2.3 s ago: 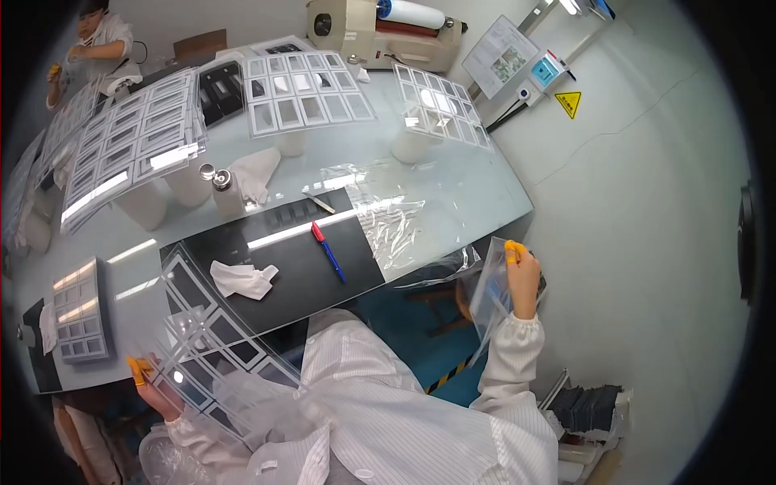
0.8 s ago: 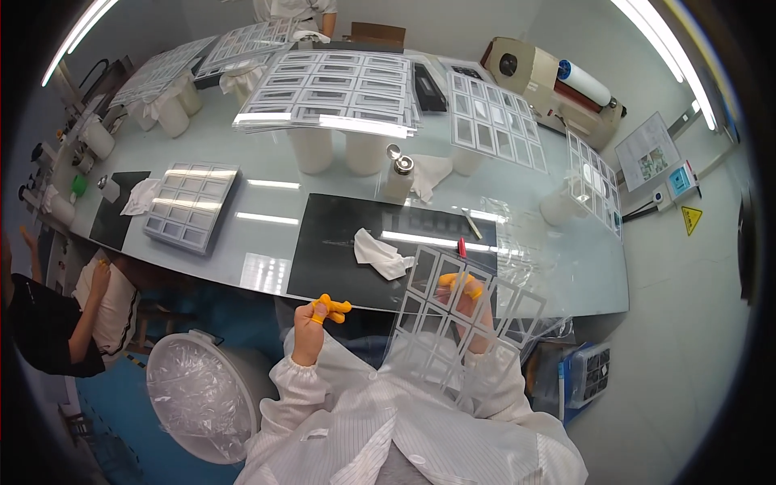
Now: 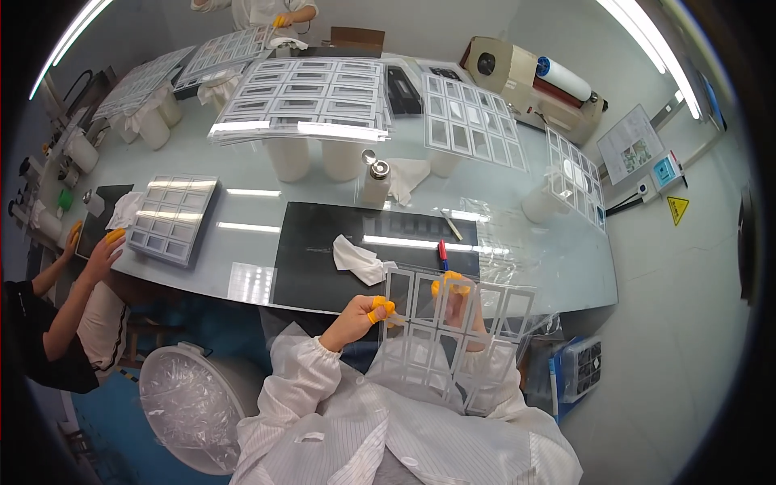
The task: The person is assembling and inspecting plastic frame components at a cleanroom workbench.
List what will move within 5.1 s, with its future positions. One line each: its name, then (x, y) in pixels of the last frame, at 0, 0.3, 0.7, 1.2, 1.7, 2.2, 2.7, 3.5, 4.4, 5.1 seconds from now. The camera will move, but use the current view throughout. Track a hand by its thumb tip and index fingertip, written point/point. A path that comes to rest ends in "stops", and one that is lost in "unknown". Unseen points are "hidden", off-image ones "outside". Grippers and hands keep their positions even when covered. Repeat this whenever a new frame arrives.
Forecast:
clear plastic sheet with printed frames: (449, 339) (377, 275) (308, 294) (336, 288) (358, 299) (368, 327) (382, 318) (396, 307) (373, 276) (397, 267)
clear protective film: hidden (435, 310) (517, 329) (525, 314) stops
left hand: (386, 308)/(393, 316) (266, 281)/(276, 275) (219, 299)/(228, 286) (238, 292)/(249, 290) (246, 291)/(261, 282) (264, 298)/(282, 298) (282, 281)/(297, 284) (302, 262)/(319, 267) (267, 262)/(291, 264) (273, 213)/(295, 223)
right hand: (462, 279)/(448, 281) (504, 277)/(500, 284) (565, 289)/(559, 293) (570, 289)/(576, 286) (468, 307)/(445, 306) (466, 301)/(446, 310) (475, 301)/(458, 307) (484, 296)/(470, 296) (463, 281)/(443, 287) (417, 282)/(414, 279)

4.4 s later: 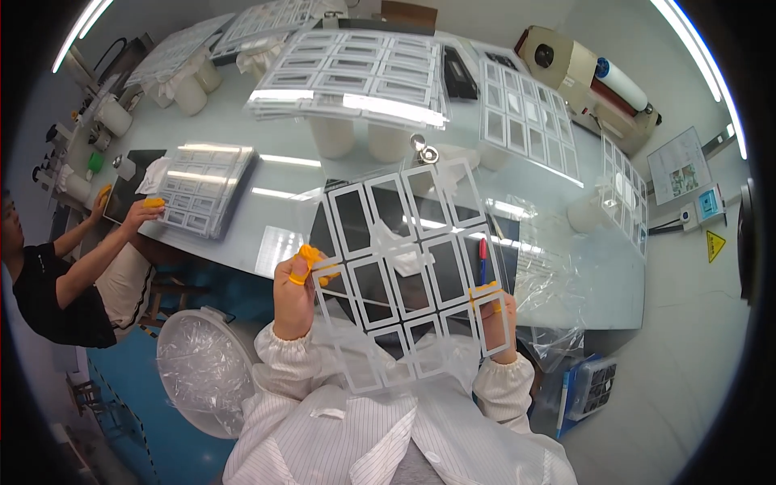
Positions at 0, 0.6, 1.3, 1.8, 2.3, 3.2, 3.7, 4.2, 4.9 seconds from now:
clear plastic sheet with printed frames: (406, 276) (435, 280) (430, 283) outside hidden outside outside outside outside
left hand: (296, 255)/(321, 257) (305, 212)/(329, 223) (325, 214)/(344, 224) (96, 114)/(143, 63) unknown
right hand: (496, 290)/(476, 293) (449, 280)/(447, 276) (451, 278)/(447, 276) stops

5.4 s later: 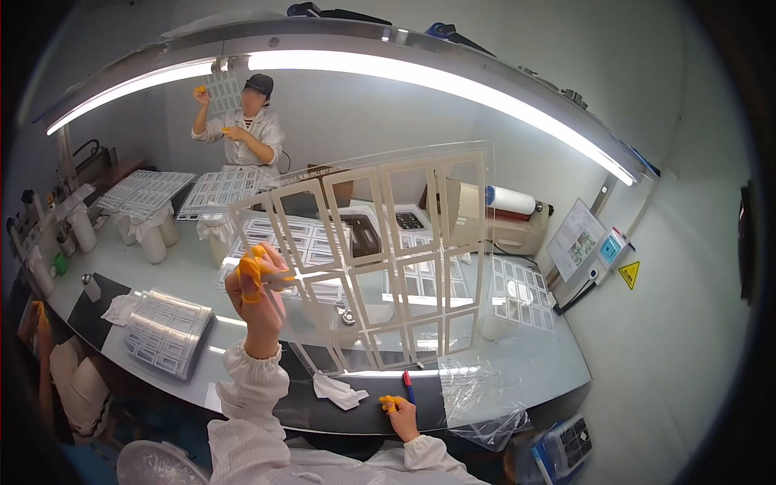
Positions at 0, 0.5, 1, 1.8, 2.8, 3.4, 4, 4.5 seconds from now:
clear plastic sheet with printed frames: (373, 261) (367, 256) (371, 273) (317, 303) (276, 234) (253, 240) (302, 271) (355, 284)
left hand: (244, 276)/(276, 276) (231, 282)/(242, 264) (240, 292)/(274, 284) (203, 324)/(241, 314) (173, 251)/(219, 246) (172, 247)/(208, 250) (205, 277)/(238, 275) (249, 257)/(278, 268)
right hand: (388, 400)/(385, 400) (388, 400)/(384, 400) (388, 401)/(384, 401) (377, 394)/(373, 394) (376, 395)/(373, 395) (379, 392)/(375, 393) (335, 386)/(331, 381) (387, 390)/(372, 381)

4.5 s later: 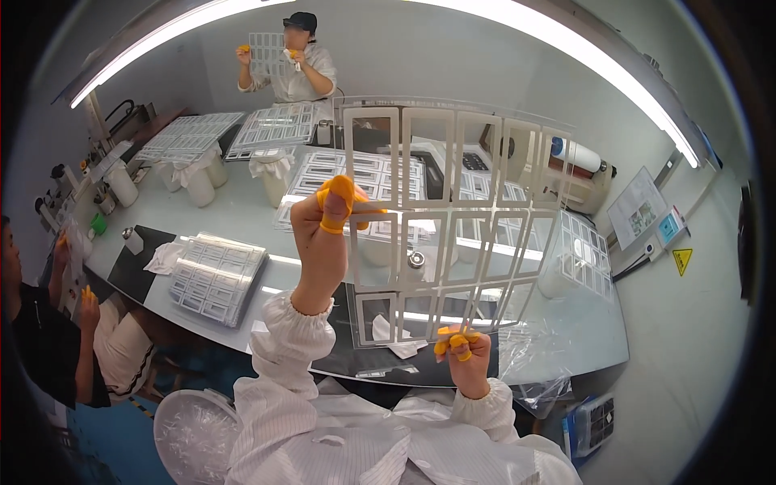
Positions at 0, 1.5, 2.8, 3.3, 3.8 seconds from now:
clear plastic sheet with printed frames: (458, 230) (339, 183) (353, 47) (423, 77) (521, 181)
white wiping cloth: (396, 337) (386, 336) (424, 267) (418, 264) (460, 250)
left hand: (331, 195)/(362, 208) (255, 278)/(273, 264) (199, 160)/(240, 130) (274, 192)/(319, 172) (361, 268)/(388, 263)
right hand: (462, 348)/(444, 335) (380, 320)/(384, 319) (421, 270)/(424, 264) (419, 270)/(420, 262) (477, 249)/(448, 248)

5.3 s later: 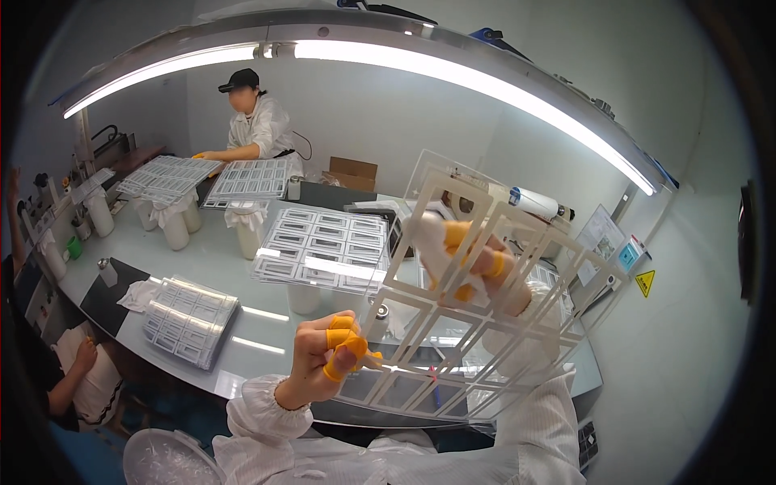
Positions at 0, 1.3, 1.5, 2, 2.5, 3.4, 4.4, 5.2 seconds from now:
clear plastic sheet with printed frames: (475, 297) (491, 197) (467, 198) (447, 191) (425, 180) (371, 153) (351, 152) (392, 241)
white wiping cloth: (446, 252) (423, 279) (416, 300) (417, 299) (416, 305) (428, 338) (422, 345) (420, 352)
left hand: (354, 357)/(356, 360) (329, 286)/(358, 281) (297, 285)/(329, 275) (289, 263)/(311, 258) (277, 274)/(292, 263) (224, 266)/(235, 243) (198, 279)/(210, 248) (257, 309)/(271, 304)
right hand: (496, 249)/(447, 236) (441, 271)/(421, 271) (423, 283)/(409, 282) (435, 287)/(407, 297) (419, 289)/(400, 296) (439, 326)/(416, 336) (433, 335)/(414, 340) (413, 333)/(399, 333)

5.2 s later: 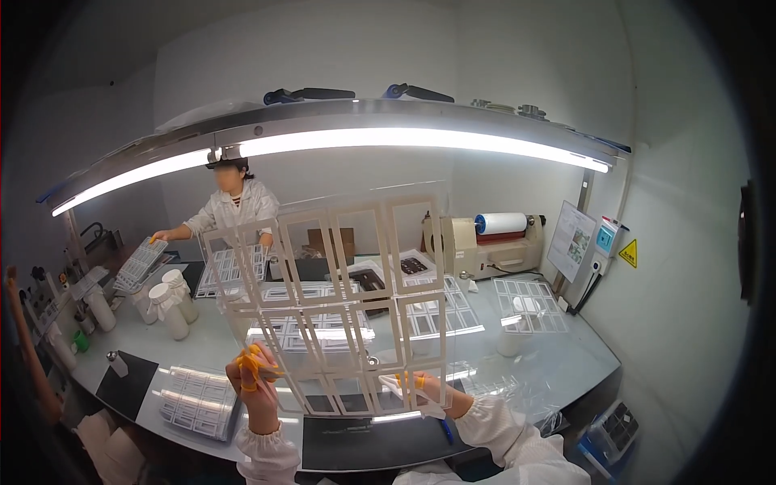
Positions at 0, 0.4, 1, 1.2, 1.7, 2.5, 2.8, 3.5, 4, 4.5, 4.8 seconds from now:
clear plastic sheet with printed frames: (339, 301) (345, 312) (302, 311) (287, 314) (295, 310) (302, 315) (306, 318) stops
white wiping cloth: (410, 390) (408, 394) (390, 419) (385, 432) (384, 434) (386, 433) (387, 433) (388, 435) (395, 435) stops
left hand: (242, 370)/(256, 366) (248, 371)/(262, 370) (240, 369)/(251, 365) (246, 365)/(258, 363) (293, 345)/(303, 345) (306, 341)/(320, 349) (313, 349)/(331, 360) (316, 346)/(332, 354) (259, 421)/(274, 421) (255, 372)/(268, 370) (255, 359)/(266, 362)
right hand: (398, 375)/(388, 378) (403, 381)/(391, 384) (386, 423)/(381, 414) (393, 430)/(388, 424) (399, 427)/(394, 422) (398, 427)/(393, 423) (399, 428)/(395, 423) (403, 423)/(398, 420) (399, 407)/(393, 404) (387, 364)/(372, 368) (383, 354)/(373, 359)

